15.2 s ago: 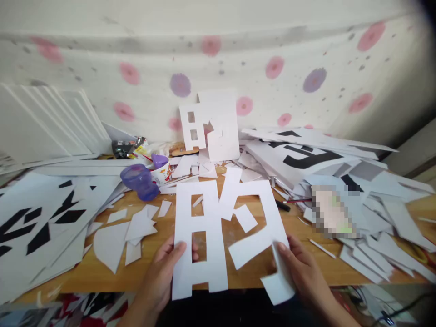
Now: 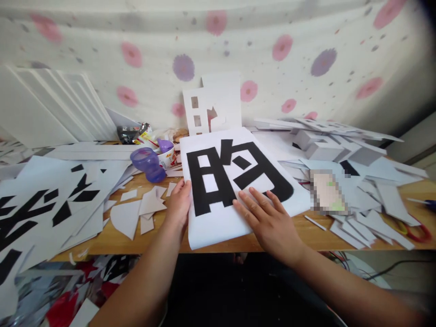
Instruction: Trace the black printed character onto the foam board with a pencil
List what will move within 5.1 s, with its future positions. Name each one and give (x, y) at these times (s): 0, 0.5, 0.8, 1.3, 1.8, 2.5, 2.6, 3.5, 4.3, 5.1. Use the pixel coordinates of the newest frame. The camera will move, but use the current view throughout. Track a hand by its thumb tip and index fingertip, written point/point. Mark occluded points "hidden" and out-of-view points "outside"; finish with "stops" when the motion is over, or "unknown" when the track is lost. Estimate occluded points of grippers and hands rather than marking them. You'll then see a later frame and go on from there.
paper sheet with black printed character: (235, 175) (228, 174) (228, 167) (223, 166) (220, 165) (216, 168) (214, 164) (215, 176) (217, 184) (212, 214)
left hand: (195, 179)/(194, 178) (207, 204)/(204, 190) (204, 194)/(204, 187) (211, 222)/(216, 208) (210, 225)/(207, 208) (217, 230)/(211, 212) (215, 232)/(208, 214) (201, 248)/(197, 232) (187, 227)/(176, 211) unknown
right hand: (251, 216)/(235, 202) (252, 208)/(238, 196) (254, 205)/(240, 191) (252, 202)/(238, 188) (234, 228)/(219, 211) (244, 212)/(232, 198) (253, 207)/(239, 193) (279, 196)/(274, 206) (265, 207)/(264, 212) (257, 225)/(257, 206)

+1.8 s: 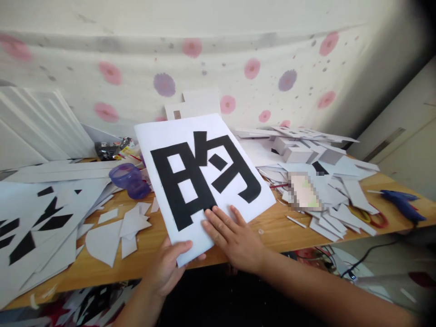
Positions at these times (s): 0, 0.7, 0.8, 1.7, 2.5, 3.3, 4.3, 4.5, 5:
paper sheet with black printed character: (203, 177) (199, 180) (197, 177) (199, 189) (203, 196) (200, 228) (214, 220) (222, 215) (224, 212)
left hand: (195, 240)/(192, 222) (202, 244)/(196, 225) (200, 246)/(193, 228) (186, 266)/(183, 249) (172, 245)/(160, 229) unknown
right hand: (220, 239)/(204, 224) (229, 221)/(216, 209) (238, 216)/(223, 203) (260, 202)/(258, 213) (250, 214)/(250, 219) (244, 233)/(243, 214) (257, 230)/(256, 213) (262, 227)/(262, 211) (263, 226)/(264, 211)

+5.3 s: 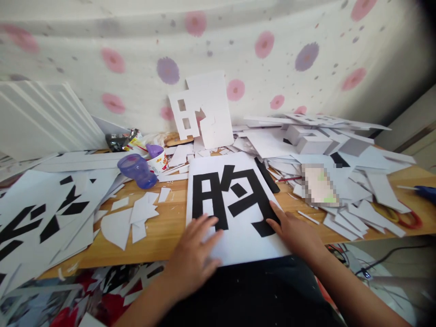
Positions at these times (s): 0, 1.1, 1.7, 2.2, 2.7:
left hand: (213, 253)/(219, 231) (250, 266)/(256, 246) (233, 252)/(242, 237) (234, 268)/(236, 227) (230, 212)/(231, 192)
right hand: (270, 220)/(271, 204) (245, 266)/(236, 235) (242, 257)/(237, 224) (247, 249)/(237, 223) (246, 251)/(236, 224)

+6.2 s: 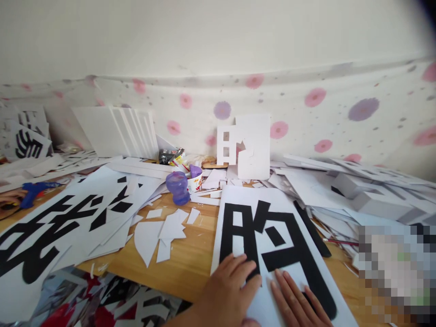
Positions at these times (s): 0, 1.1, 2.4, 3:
left hand: (261, 318)/(264, 282) (254, 312)/(274, 298) (249, 306)/(254, 292) (243, 304)/(261, 291)
right hand: (290, 313)/(272, 285) outside/(291, 283) (255, 302)/(247, 276) outside/(296, 282)

